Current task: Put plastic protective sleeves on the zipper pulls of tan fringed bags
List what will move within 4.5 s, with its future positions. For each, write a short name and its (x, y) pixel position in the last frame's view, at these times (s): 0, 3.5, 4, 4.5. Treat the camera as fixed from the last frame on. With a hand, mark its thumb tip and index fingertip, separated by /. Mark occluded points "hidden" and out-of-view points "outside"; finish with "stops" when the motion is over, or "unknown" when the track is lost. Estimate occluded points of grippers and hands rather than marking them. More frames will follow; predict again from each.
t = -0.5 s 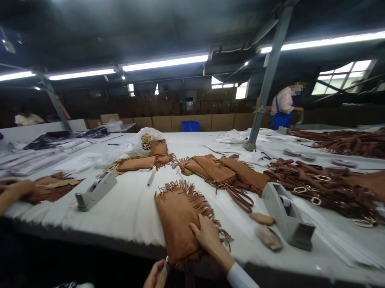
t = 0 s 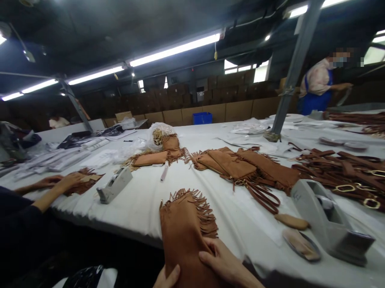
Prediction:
tan fringed bag: (185, 236) (163, 154) stops
tan fringed bag: (233, 164) (229, 150) (182, 204) hidden
right hand: (199, 255)/(193, 252) (240, 156)/(238, 158) (213, 197)/(208, 198) (262, 232)/(246, 221)

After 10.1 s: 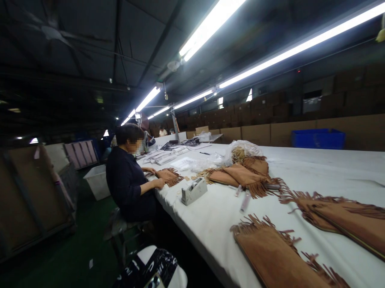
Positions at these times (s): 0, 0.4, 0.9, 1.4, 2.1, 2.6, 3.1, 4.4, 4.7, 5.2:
tan fringed bag: (274, 254) outside outside outside outside outside outside outside outside outside

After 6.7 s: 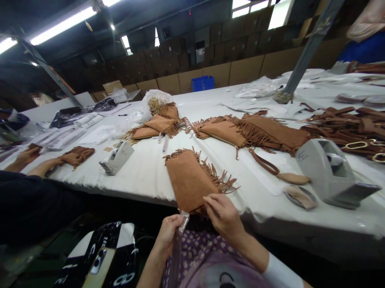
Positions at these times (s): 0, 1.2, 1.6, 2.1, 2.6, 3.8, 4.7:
tan fringed bag: (192, 181) (204, 183) stops
clear plastic sleeve: (180, 230) (180, 226) (180, 226) (179, 224) (181, 221) (184, 220) (180, 237)
left hand: (186, 217)/(188, 220) (182, 212)/(183, 211) (182, 217)/(185, 230) (182, 217)/(184, 230) (183, 211)/(184, 212) (182, 222)/(184, 214) (171, 248)/(170, 231)
right hand: (207, 203)/(203, 197) (185, 210)/(184, 220) (186, 211)/(186, 221) (184, 214)/(183, 223) (184, 213)/(184, 215) (185, 213)/(185, 216) (184, 209)/(188, 220)

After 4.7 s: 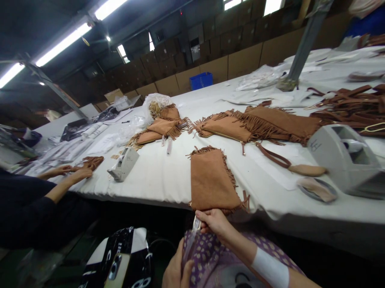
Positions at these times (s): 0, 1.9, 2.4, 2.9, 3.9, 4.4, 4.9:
clear plastic sleeve: (192, 239) hidden (199, 228) (200, 227) (199, 225) (202, 226) (198, 227)
right hand: (193, 210)/(199, 221) outside outside (302, 216)/(301, 214) (198, 224)/(200, 230) (202, 226)/(208, 221) (212, 225)/(215, 231)

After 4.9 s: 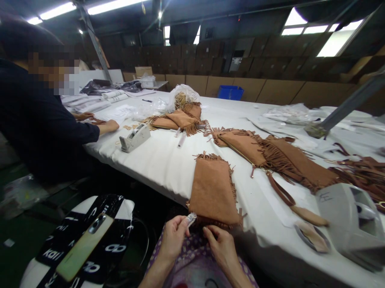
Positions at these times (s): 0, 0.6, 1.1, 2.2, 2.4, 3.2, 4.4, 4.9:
tan fringed bag: (214, 190) (215, 191) (218, 191) (213, 188) (211, 189) (214, 180) hidden hidden
clear plastic sleeve: (189, 222) (195, 225) (196, 238) (192, 245) (192, 245) (192, 245) hidden hidden
left hand: (189, 215)/(189, 227) (195, 223)/(195, 238) (204, 230)/(199, 233) (191, 205)/(189, 207) (188, 208)/(187, 210) (219, 212)/(218, 215) unknown
right hand: (203, 226)/(202, 232) (196, 224)/(199, 221) (204, 214)/(202, 234) (222, 214)/(219, 203) (224, 210)/(218, 202) (225, 209)/(222, 204) (326, 221)/(321, 220) (301, 190)/(304, 198)

